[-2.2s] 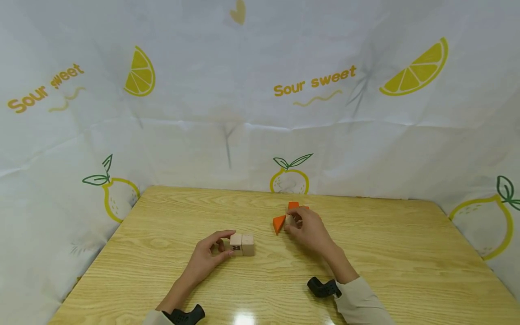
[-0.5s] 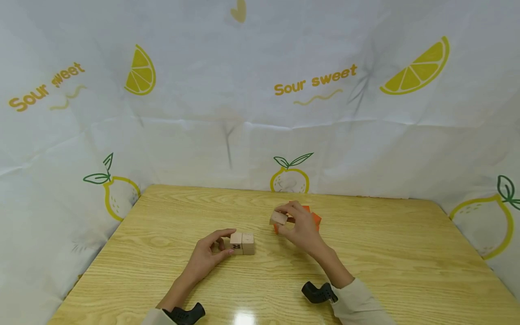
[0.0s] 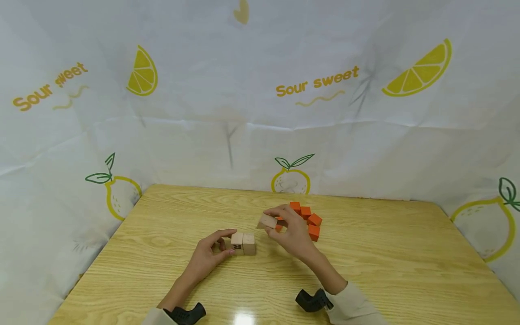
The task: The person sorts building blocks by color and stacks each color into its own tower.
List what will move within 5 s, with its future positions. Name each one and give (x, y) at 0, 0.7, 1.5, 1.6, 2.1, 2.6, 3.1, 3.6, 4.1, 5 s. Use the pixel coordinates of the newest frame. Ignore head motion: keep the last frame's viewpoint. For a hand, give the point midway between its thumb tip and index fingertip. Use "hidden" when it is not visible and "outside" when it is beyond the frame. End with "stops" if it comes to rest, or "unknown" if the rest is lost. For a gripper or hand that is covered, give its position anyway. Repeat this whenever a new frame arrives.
wooden triangular block: (267, 222) (251, 233) (243, 235) stops
left hand: (240, 243) (240, 243) (240, 242) (240, 243) (240, 243) (240, 243) (240, 243) (236, 241) (235, 254) (296, 273)
right hand: (270, 223) (255, 234) (250, 238) (250, 238) (249, 239) (250, 238) (250, 239) (267, 235) (300, 242) (326, 236)

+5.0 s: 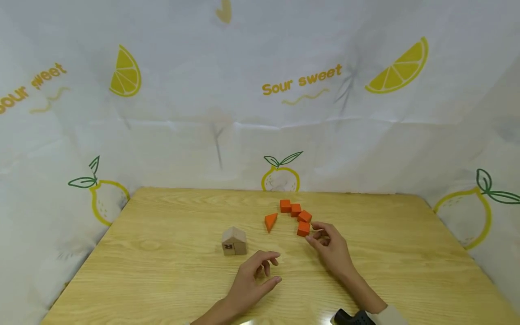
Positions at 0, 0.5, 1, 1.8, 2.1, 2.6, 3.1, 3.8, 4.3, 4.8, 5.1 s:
orange cube: (303, 229) (303, 229) (304, 228) (291, 242) (286, 246) stops
left hand: (287, 269) (297, 247) (297, 244) (291, 244) (292, 248) (290, 251) (288, 248) stops
right hand: (316, 232) (314, 231) (315, 231) (301, 244) (297, 249) (297, 251) (294, 249) (293, 248) (293, 247) (300, 237) (313, 225)

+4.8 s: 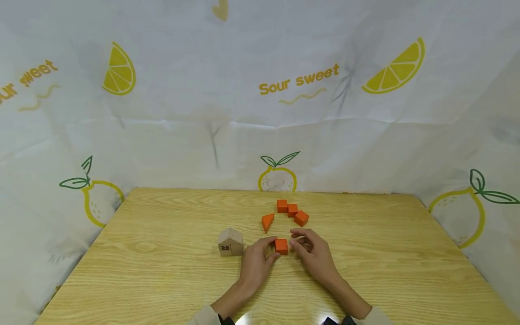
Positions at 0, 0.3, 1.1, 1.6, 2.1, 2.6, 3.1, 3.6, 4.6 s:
orange cube: (301, 218) (301, 218) (301, 217) (301, 218) (302, 218) (301, 218) (300, 222) (298, 230) (293, 239)
right hand: (297, 238) (310, 226) (309, 219) (309, 220) (310, 219) (309, 219) (308, 224) (306, 232) (302, 240)

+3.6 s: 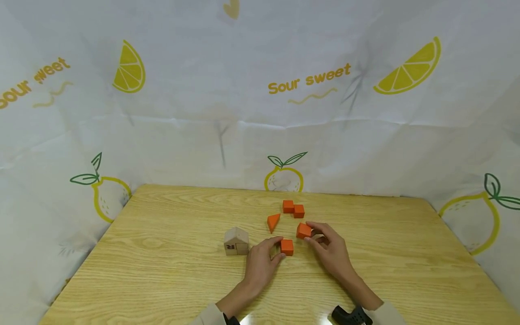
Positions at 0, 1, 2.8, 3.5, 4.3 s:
orange cube: (304, 231) (300, 240) (298, 246) stops
right hand: (313, 233) (308, 242) (305, 247) (305, 247) (307, 240)

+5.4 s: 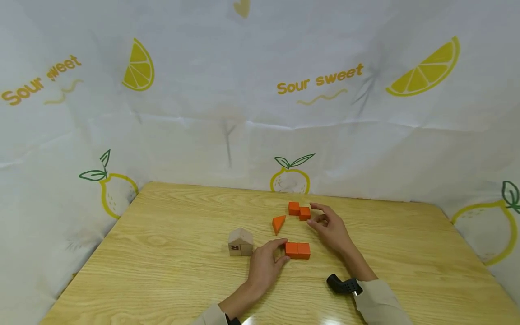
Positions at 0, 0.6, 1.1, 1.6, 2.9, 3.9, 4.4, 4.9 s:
orange cube: (305, 213) (305, 214) (305, 215) (308, 217) (303, 230) (294, 243) stops
right hand: (316, 214) (314, 214) (314, 216) (318, 216) (314, 232) (305, 244) stops

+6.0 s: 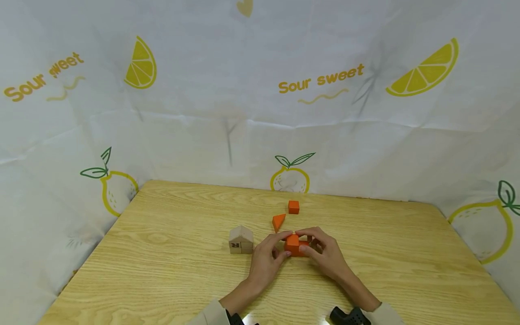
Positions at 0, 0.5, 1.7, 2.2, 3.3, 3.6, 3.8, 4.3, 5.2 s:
orange cube: (293, 207) (293, 207) (293, 207) (293, 207) (292, 208) (294, 210) (296, 210) (302, 214) (307, 233)
right hand: (305, 241) (308, 237) (311, 219) (305, 210) (301, 209) (302, 210) (304, 210) (310, 214) (317, 234)

